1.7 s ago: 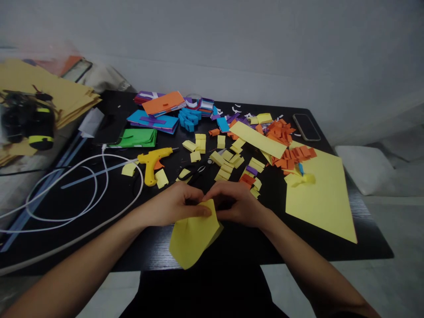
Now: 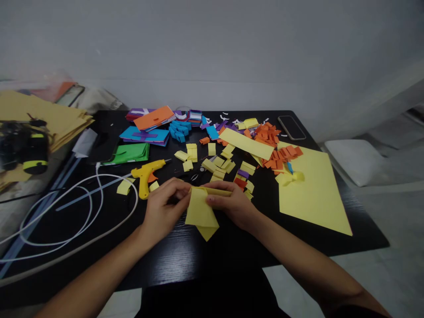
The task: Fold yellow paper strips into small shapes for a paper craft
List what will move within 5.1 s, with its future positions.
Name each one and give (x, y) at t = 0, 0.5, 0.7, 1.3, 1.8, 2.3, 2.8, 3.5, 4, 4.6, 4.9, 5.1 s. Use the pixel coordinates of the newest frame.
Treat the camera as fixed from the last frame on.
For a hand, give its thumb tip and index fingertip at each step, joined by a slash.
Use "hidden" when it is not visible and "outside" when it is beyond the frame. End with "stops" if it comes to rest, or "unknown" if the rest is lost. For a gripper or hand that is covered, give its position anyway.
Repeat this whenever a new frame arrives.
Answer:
folded yellow paper sheet: (203, 210) (205, 205) (205, 205) (203, 208) (205, 209) (205, 210) (205, 207) (204, 206) (202, 208) (200, 198) (203, 205) (202, 199)
left hand: (192, 192)/(193, 194) (191, 196)/(193, 195) (192, 190)/(196, 193) (198, 191)/(195, 192) (197, 192)/(194, 194) (197, 193)/(194, 196) (198, 191)/(190, 187) (197, 191)/(194, 190) (193, 189)/(192, 192) (194, 188)/(188, 181) (193, 185)/(196, 189) (196, 189)/(193, 187)
right hand: (203, 200)/(200, 189) (203, 202)/(202, 188) (202, 202)/(202, 188) (202, 197)/(201, 189) (203, 196)/(201, 191) (204, 196)/(203, 192) (205, 193)/(205, 188) (201, 199)/(203, 189) (200, 201)/(202, 192) (201, 209)/(200, 183) (213, 189)/(206, 189) (218, 195)/(207, 192)

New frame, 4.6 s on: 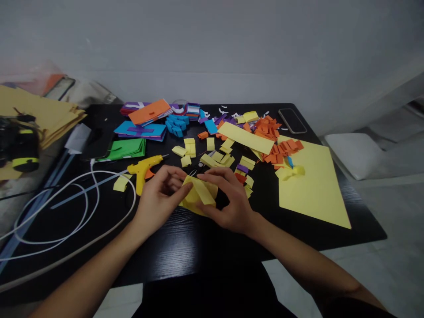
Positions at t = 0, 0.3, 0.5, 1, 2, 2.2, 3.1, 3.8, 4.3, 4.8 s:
folded yellow paper sheet: (198, 194) (201, 201) (200, 195) (206, 205) (202, 199) (202, 198) (199, 206) (195, 210) (198, 204) (197, 195)
left hand: (192, 184)/(186, 176) (191, 181)/(195, 185) (194, 185)/(191, 183) (197, 192)/(196, 181) (190, 187)/(187, 178) (187, 183)/(187, 181) (178, 195)/(177, 199) (182, 195)/(178, 194) (183, 203)/(182, 201) (191, 198)/(182, 191)
right hand: (200, 205)/(198, 178) (212, 185)/(204, 185) (217, 191)/(206, 188) (201, 188)/(203, 185) (205, 187)/(200, 182) (207, 187)/(200, 182) (216, 203)/(198, 189) (212, 202)/(195, 197) (207, 211)/(196, 185) (206, 190)/(207, 193)

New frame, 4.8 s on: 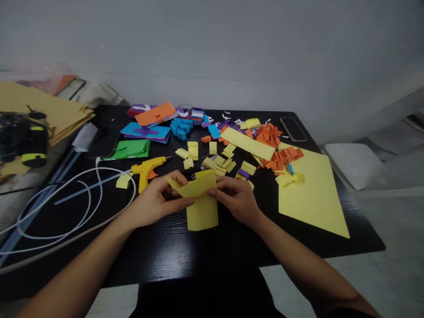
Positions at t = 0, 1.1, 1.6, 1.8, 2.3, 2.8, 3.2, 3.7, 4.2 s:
folded yellow paper sheet: (199, 197) (202, 194) (203, 193) (203, 190) (199, 186) (204, 181) (202, 182) (202, 183) (203, 196)
left hand: (193, 200)/(185, 192) (198, 186)/(191, 177) (201, 191)/(197, 176) (202, 191)/(201, 178) (191, 192)/(193, 190) (186, 177)/(190, 172) (198, 187)/(193, 193) (199, 189)/(194, 191) (190, 192)/(195, 190)
right hand: (208, 193)/(209, 195) (203, 192)/(205, 179) (205, 191)/(207, 178) (206, 191)/(208, 179) (221, 174)/(217, 170) (208, 189)/(204, 180) (205, 191)/(203, 184) (205, 192)/(202, 183) (209, 198)/(204, 190)

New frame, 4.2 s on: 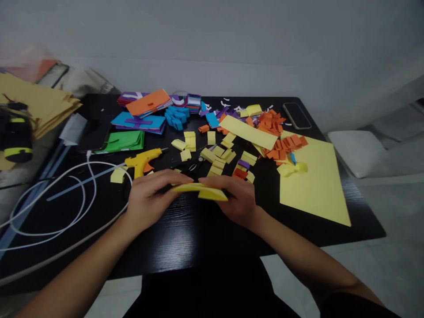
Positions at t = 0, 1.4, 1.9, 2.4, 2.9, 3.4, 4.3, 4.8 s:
folded yellow paper sheet: (200, 189) (212, 180) (219, 198) (210, 184) (208, 174) (201, 178) stops
left hand: (187, 185)/(192, 182) (196, 191)/(195, 180) (194, 192)/(199, 187) (196, 191)/(199, 188) (194, 181)/(193, 182) (196, 178)/(194, 182) (196, 182)/(190, 187) (193, 185)/(183, 195)
right hand: (207, 191)/(201, 182) (206, 187)/(203, 185) (211, 193)/(207, 191) (206, 188)/(203, 186) (202, 186)/(200, 178) (201, 184)/(199, 177) (202, 185)/(202, 179) (202, 186)/(200, 176)

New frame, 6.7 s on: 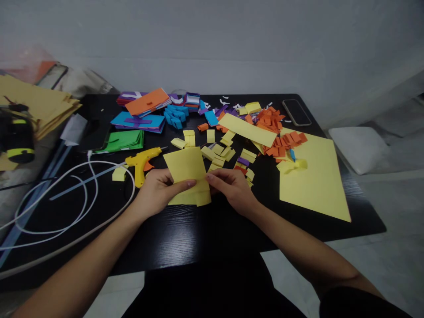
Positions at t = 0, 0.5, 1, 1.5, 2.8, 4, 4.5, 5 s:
folded yellow paper sheet: (189, 177) (187, 177) (189, 176) (192, 180) (195, 174) (192, 188) (196, 186) (195, 196)
left hand: (196, 183)/(196, 179) (194, 181)/(194, 179) (196, 181)/(195, 177) (198, 185)/(200, 177) (190, 175)/(185, 181) (189, 177)/(190, 181) (195, 191)/(194, 174) (194, 187)/(196, 174)
right hand: (203, 179)/(200, 182) (201, 182)/(199, 177) (198, 188)/(198, 183) (199, 185)/(201, 187) (208, 175)/(210, 177) (210, 172)/(210, 172) (209, 182)/(201, 172) (201, 183)/(202, 177)

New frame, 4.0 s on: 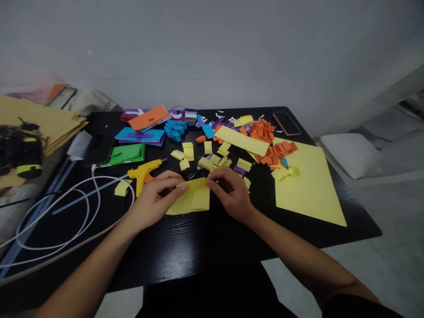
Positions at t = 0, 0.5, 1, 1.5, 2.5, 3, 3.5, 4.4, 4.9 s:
folded yellow paper sheet: (192, 197) (195, 195) (195, 205) (195, 207) (190, 212) (191, 214) (196, 204) (203, 177) (204, 175)
left hand: (189, 187)/(190, 191) (194, 201)/(193, 184) (194, 196)/(195, 184) (193, 195)/(192, 185) (189, 194)/(197, 191) (184, 195)/(192, 191) (185, 195)/(189, 187) (189, 185)/(188, 187) (193, 186)/(191, 187)
right hand: (208, 181)/(208, 182) (207, 191)/(200, 182) (200, 192)/(201, 187) (201, 196)/(204, 189) (203, 193)/(198, 190) (208, 195)/(200, 187) (207, 196)/(200, 190) (204, 200)/(199, 197) (201, 184)/(217, 176)

